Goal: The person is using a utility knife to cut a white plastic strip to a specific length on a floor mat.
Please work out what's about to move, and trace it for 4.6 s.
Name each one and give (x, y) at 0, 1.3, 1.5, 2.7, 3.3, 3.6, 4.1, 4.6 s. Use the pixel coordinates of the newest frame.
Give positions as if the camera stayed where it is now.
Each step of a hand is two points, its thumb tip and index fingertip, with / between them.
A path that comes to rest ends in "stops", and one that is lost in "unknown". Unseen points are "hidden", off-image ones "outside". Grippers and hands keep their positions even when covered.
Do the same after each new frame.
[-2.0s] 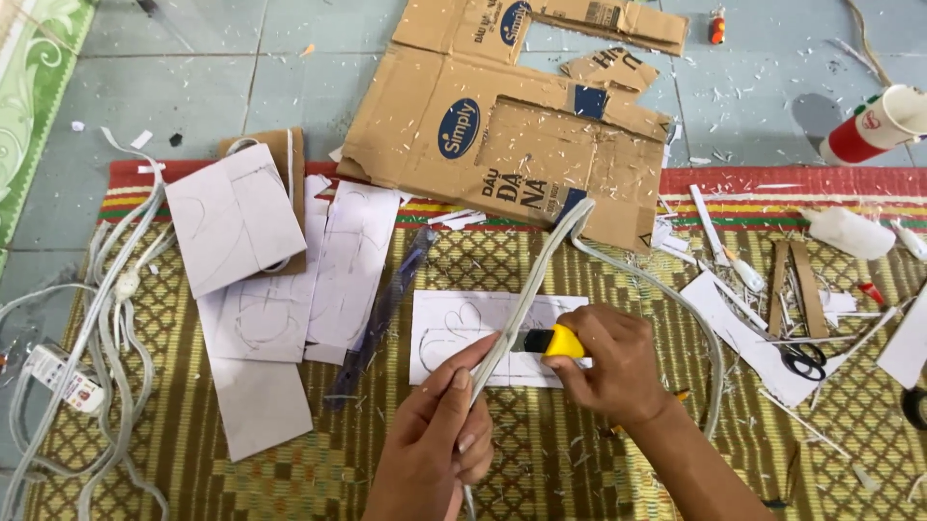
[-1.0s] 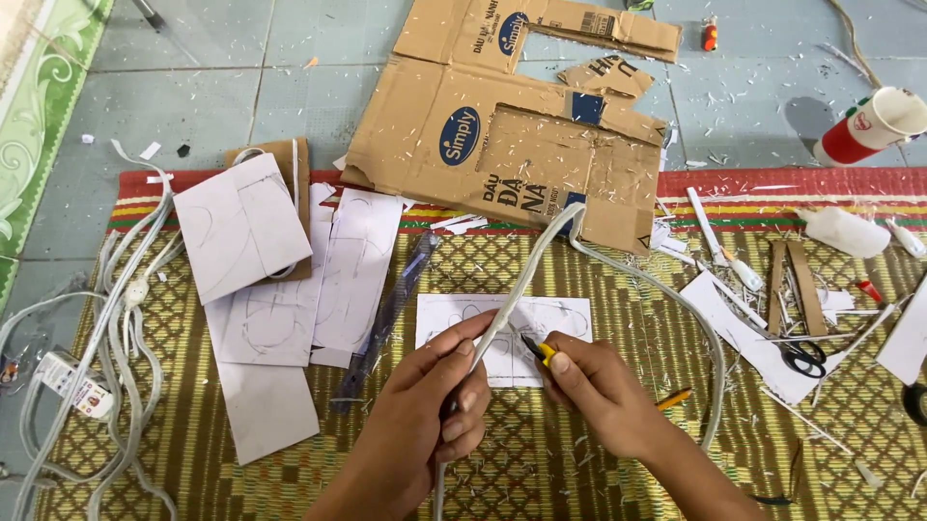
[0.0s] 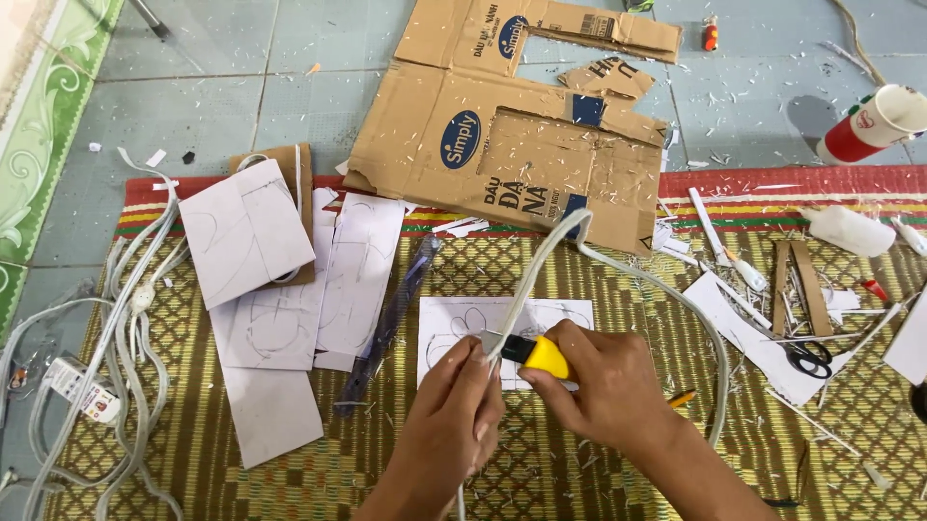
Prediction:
white plastic strip: (537, 260) (529, 274) (528, 272) (518, 259) (524, 280) (484, 276) (516, 270) (524, 278)
yellow and black utility knife: (542, 356) (533, 373) (540, 368) (524, 347) (542, 351) (716, 283) (527, 358) (536, 354)
left hand: (481, 357)/(510, 365) (482, 362)/(501, 380) (480, 362)/(499, 387) (475, 335)/(494, 347) (477, 349)/(495, 378) (428, 366)/(451, 400) (474, 326)/(506, 343) (486, 342)/(505, 369)
right hand: (527, 361)/(554, 354) (518, 382)/(537, 372) (519, 374)/(540, 367) (512, 358)/(528, 350) (524, 356)/(544, 355) (701, 288)/(688, 327) (510, 371)/(522, 372) (514, 360)/(539, 358)

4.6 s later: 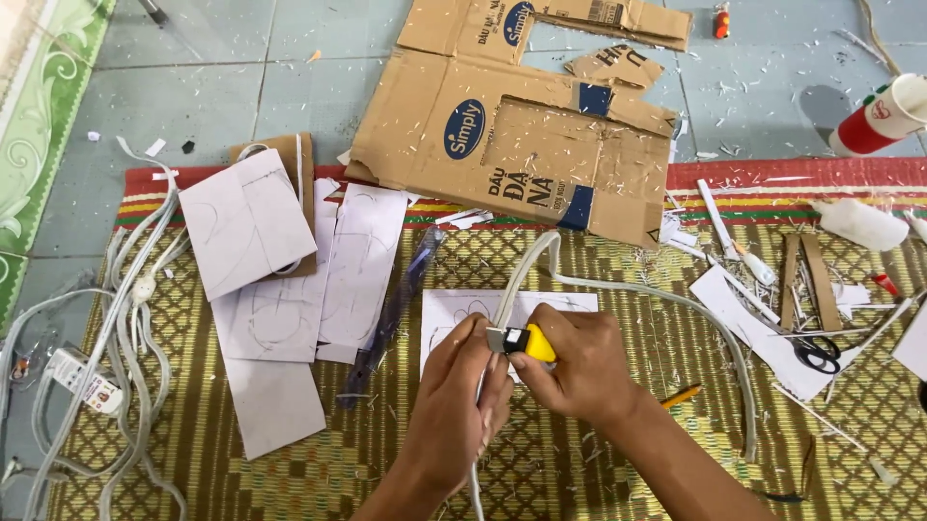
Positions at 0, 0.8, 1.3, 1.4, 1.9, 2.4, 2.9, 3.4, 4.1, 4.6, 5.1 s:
white plastic strip: (523, 266) (495, 277) (512, 276) (518, 278) (522, 277) (500, 308) (515, 302) (568, 293) (576, 301) (554, 311) (544, 309)
yellow and black utility knife: (535, 343) (597, 324) (530, 344) (533, 350) (536, 351) (644, 309) (674, 286) (660, 251) (691, 269) (663, 271) (649, 266)
left hand: (484, 331)/(503, 358) (449, 350)/(463, 390) (459, 339)/(479, 379) (466, 342)/(483, 378) (473, 352)/(487, 389) (452, 379)/(461, 420) (461, 361)/(466, 403) (484, 342)/(490, 362) (469, 332)/(490, 318) (423, 331)/(426, 340) (422, 395)/(397, 388)
right hand: (512, 350)/(538, 347) (579, 331)/(576, 341) (509, 353)/(524, 352) (514, 359)/(528, 350) (514, 355)/(537, 357) (634, 313)/(624, 334) (622, 292)/(631, 307) (606, 311)/(596, 281) (625, 326)/(619, 288) (627, 315)/(608, 281) (597, 305)/(591, 290)

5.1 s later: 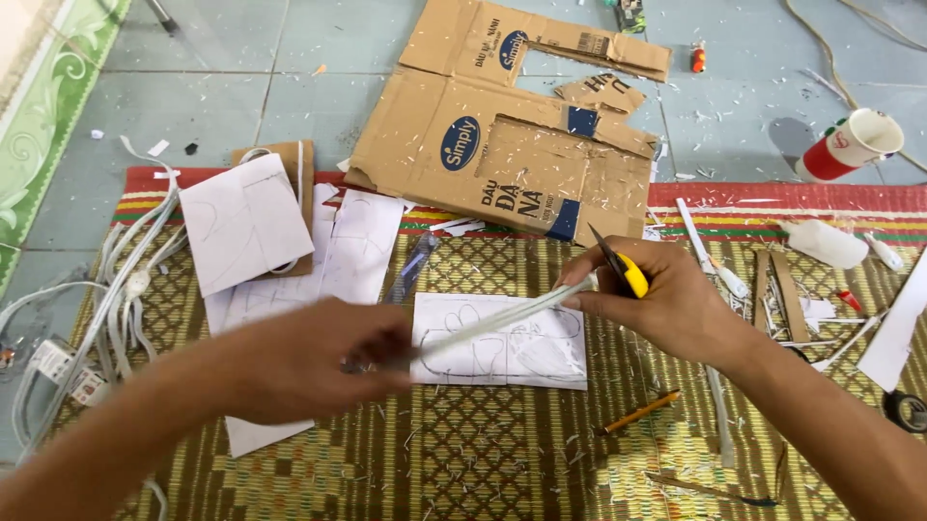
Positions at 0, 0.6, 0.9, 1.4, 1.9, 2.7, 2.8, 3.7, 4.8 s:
white plastic strip: (530, 307) (536, 283) (537, 261) (527, 257) (527, 275) (508, 282) (512, 284) (512, 282) (472, 304)
yellow and black utility knife: (626, 271) (605, 247) (581, 256) (551, 321) (548, 328) (534, 340) (543, 336) (540, 345) (515, 355)
left hand: (414, 383)/(390, 379) (517, 311)/(532, 335) (521, 291)/(539, 308) (511, 288)/(529, 311) (509, 299)/(532, 324) (491, 310)/(518, 326) (493, 309)/(523, 327) (495, 312)/(521, 315) (459, 328)/(487, 345)
right hand: (579, 307)/(574, 293) (556, 271)/(545, 255) (553, 262)/(572, 224) (534, 320)/(540, 329) (529, 330)/(549, 339) (517, 342)/(530, 354) (524, 337)/(540, 350) (524, 346)/(537, 362) (499, 357)/(526, 371)

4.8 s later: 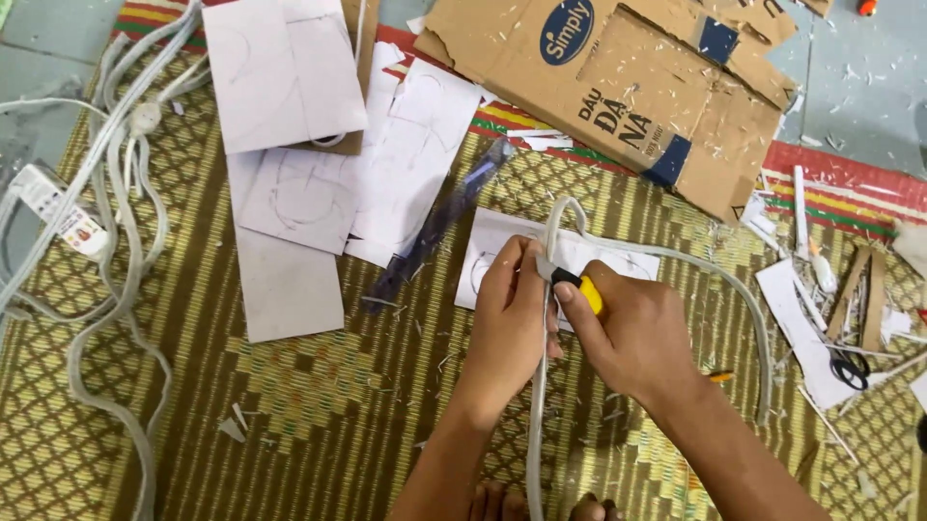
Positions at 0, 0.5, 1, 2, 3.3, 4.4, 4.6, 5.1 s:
white plastic strip: (553, 224) (584, 238) (585, 218) (582, 222) (600, 233) (652, 285) (633, 259) (647, 257)
yellow and black utility knife: (584, 292) (673, 253) (614, 297) (612, 299) (652, 279) (719, 191) (683, 219) (701, 270)
left hand: (531, 249)/(558, 275) (552, 269)/(583, 304) (557, 252)/(587, 261) (561, 253)/(575, 231) (575, 261)/(592, 241) (635, 343)/(647, 301) (618, 299)/(630, 258) (614, 316)/(627, 271)
right hand: (568, 291)/(588, 311) (677, 258)/(665, 292) (600, 296)/(611, 318) (598, 294)/(613, 326) (632, 274)/(640, 309) (725, 193)/(698, 264) (697, 223)/(668, 293) (665, 259)/(634, 241)

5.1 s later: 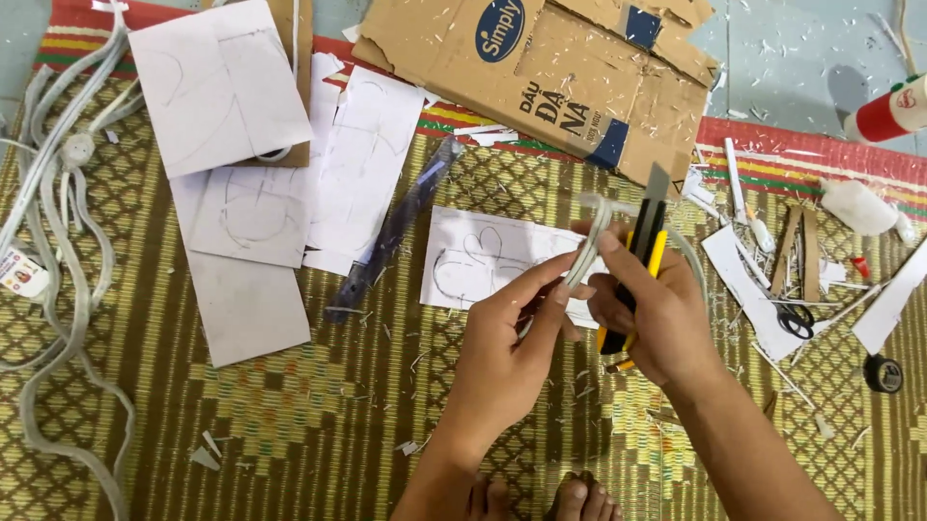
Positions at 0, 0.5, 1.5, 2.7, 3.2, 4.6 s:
white plastic strip: (594, 242) (580, 212) (536, 181) (568, 239) (580, 206) (550, 189)
yellow and black utility knife: (645, 249) (642, 219) (591, 207) (620, 225) (631, 219) (623, 247)
left hand: (568, 300)/(576, 256) (546, 285)/(560, 262) (498, 243)/(517, 249) (537, 273)/(569, 283) (545, 281)/(559, 269) (517, 285)/(525, 239)
right hand: (611, 242)/(582, 227) (595, 231)/(586, 209) (542, 226)/(536, 200) (580, 239)/(561, 238) (588, 224)/(561, 201) (604, 246)/(616, 234)

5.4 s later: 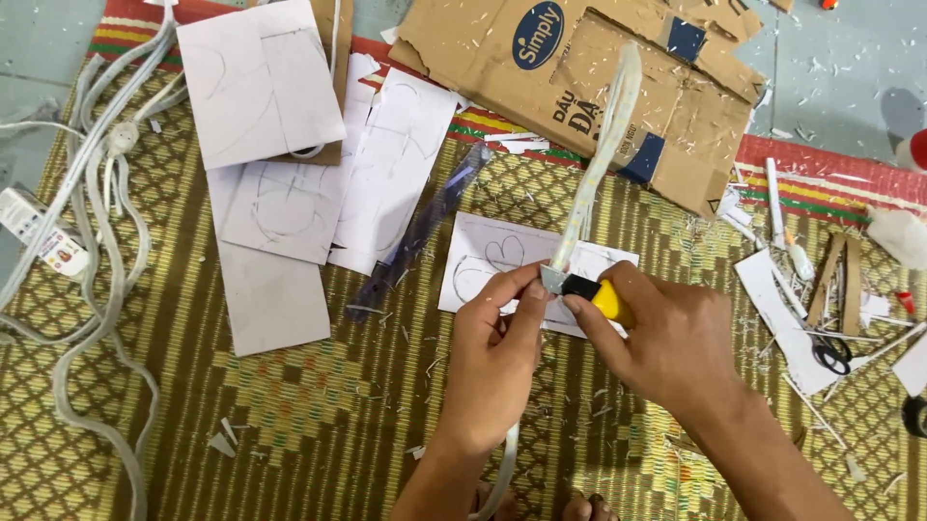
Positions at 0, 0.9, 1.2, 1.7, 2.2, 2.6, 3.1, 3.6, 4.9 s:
white plastic strip: (582, 200) (622, 215) (621, 214) (604, 209) (609, 215) (614, 217) (562, 209) (570, 208) (580, 222)
yellow and black utility knife: (598, 297) (652, 300) (651, 303) (633, 308) (622, 304) (628, 302) (695, 283) (590, 295) (660, 262)
left hand: (542, 296)/(558, 268) (568, 313)/(583, 278) (578, 318)/(593, 277) (569, 306)/(582, 266) (570, 305)/(581, 269) (562, 314)/(571, 283) (525, 318)/(534, 276) (533, 307)/(544, 268) (537, 326)/(550, 287)
right hand: (576, 295)/(613, 301) (633, 297)/(652, 292) (634, 305)/(640, 303) (617, 303)/(620, 331) (599, 305)/(630, 307) (600, 303)/(633, 304) (676, 285)/(673, 287) (569, 300)/(597, 302) (611, 263)/(588, 242)

